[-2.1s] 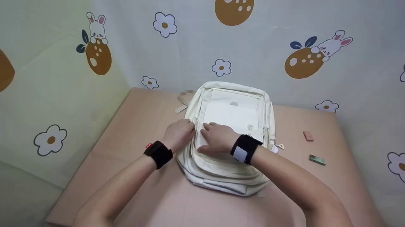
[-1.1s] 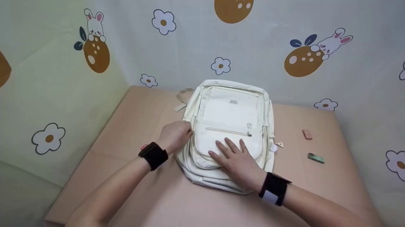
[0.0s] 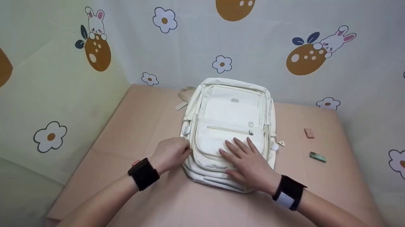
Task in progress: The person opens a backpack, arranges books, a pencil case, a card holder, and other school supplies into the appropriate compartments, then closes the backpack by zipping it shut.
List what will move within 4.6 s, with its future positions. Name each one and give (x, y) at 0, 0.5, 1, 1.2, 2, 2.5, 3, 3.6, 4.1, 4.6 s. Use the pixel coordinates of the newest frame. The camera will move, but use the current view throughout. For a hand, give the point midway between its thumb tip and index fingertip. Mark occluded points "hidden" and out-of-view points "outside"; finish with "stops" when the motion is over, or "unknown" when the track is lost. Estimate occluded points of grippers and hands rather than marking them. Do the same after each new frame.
left hand: (183, 153) (185, 154) (186, 162) (192, 170) (203, 175) (204, 176) (223, 177) (209, 170) (202, 164) (202, 163)
right hand: (221, 162) (234, 164) (233, 163) (233, 163) (247, 161) (249, 160) (249, 160) (249, 160) (249, 160) (227, 182)

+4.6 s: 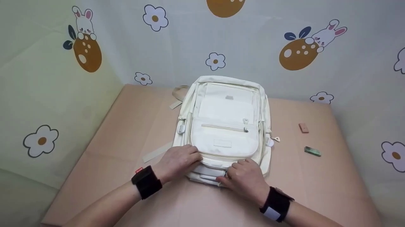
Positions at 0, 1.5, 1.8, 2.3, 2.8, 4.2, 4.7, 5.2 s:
left hand: (197, 162) (223, 171) (235, 173) (234, 170) (233, 171) (254, 166) stops
right hand: (223, 180) (256, 171) (257, 174) (261, 170) (269, 151) (267, 140) (266, 124) (265, 123)

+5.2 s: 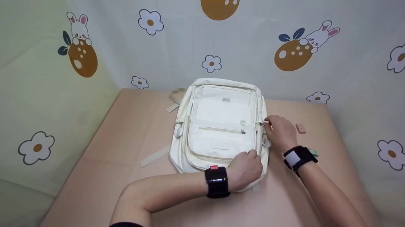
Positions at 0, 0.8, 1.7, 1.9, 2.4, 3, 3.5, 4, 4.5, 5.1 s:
left hand: (251, 169) (232, 155) (232, 155) (232, 155) (231, 155) (214, 155) (214, 156) (215, 156) (209, 156) (195, 154)
right hand: (262, 124) (254, 133) (260, 142) (260, 151) (257, 154) (256, 155) (256, 161) (239, 168) stops

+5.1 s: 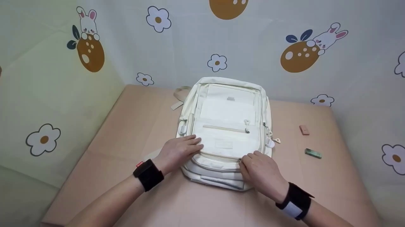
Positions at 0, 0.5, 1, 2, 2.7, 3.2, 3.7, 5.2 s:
left hand: (198, 151) (198, 151) (199, 152) (201, 156) (204, 159) (188, 151) (188, 148) (187, 130)
right hand: (241, 167) (218, 165) (210, 162) (231, 160) (231, 161) (232, 160) (230, 158) (210, 156)

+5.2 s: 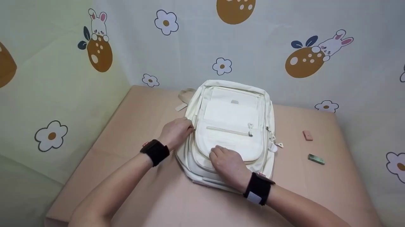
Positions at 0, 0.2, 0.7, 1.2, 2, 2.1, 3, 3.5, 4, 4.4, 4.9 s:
left hand: (190, 132) (191, 125) (193, 122) (196, 146) (201, 128) (203, 125) (204, 112) stops
right hand: (213, 158) (213, 158) (214, 158) (232, 161) (254, 133) (256, 129) (255, 124) (255, 123) (281, 132) (305, 154) (310, 162)

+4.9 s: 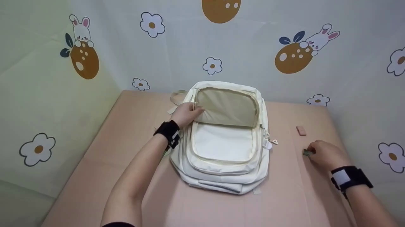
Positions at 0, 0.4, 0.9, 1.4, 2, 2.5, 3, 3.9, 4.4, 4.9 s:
green eraser: (308, 152) (297, 140) (237, 131) (235, 133) (238, 133) stops
pink eraser: (301, 131) (301, 131) (301, 131) (301, 131) (301, 131) (301, 131) (301, 131) (299, 129) (298, 120) (277, 103)
right hand: (305, 156) (293, 144) (236, 135) (235, 136) (249, 135) (285, 130) (303, 125) (299, 133) (297, 123) (274, 106)

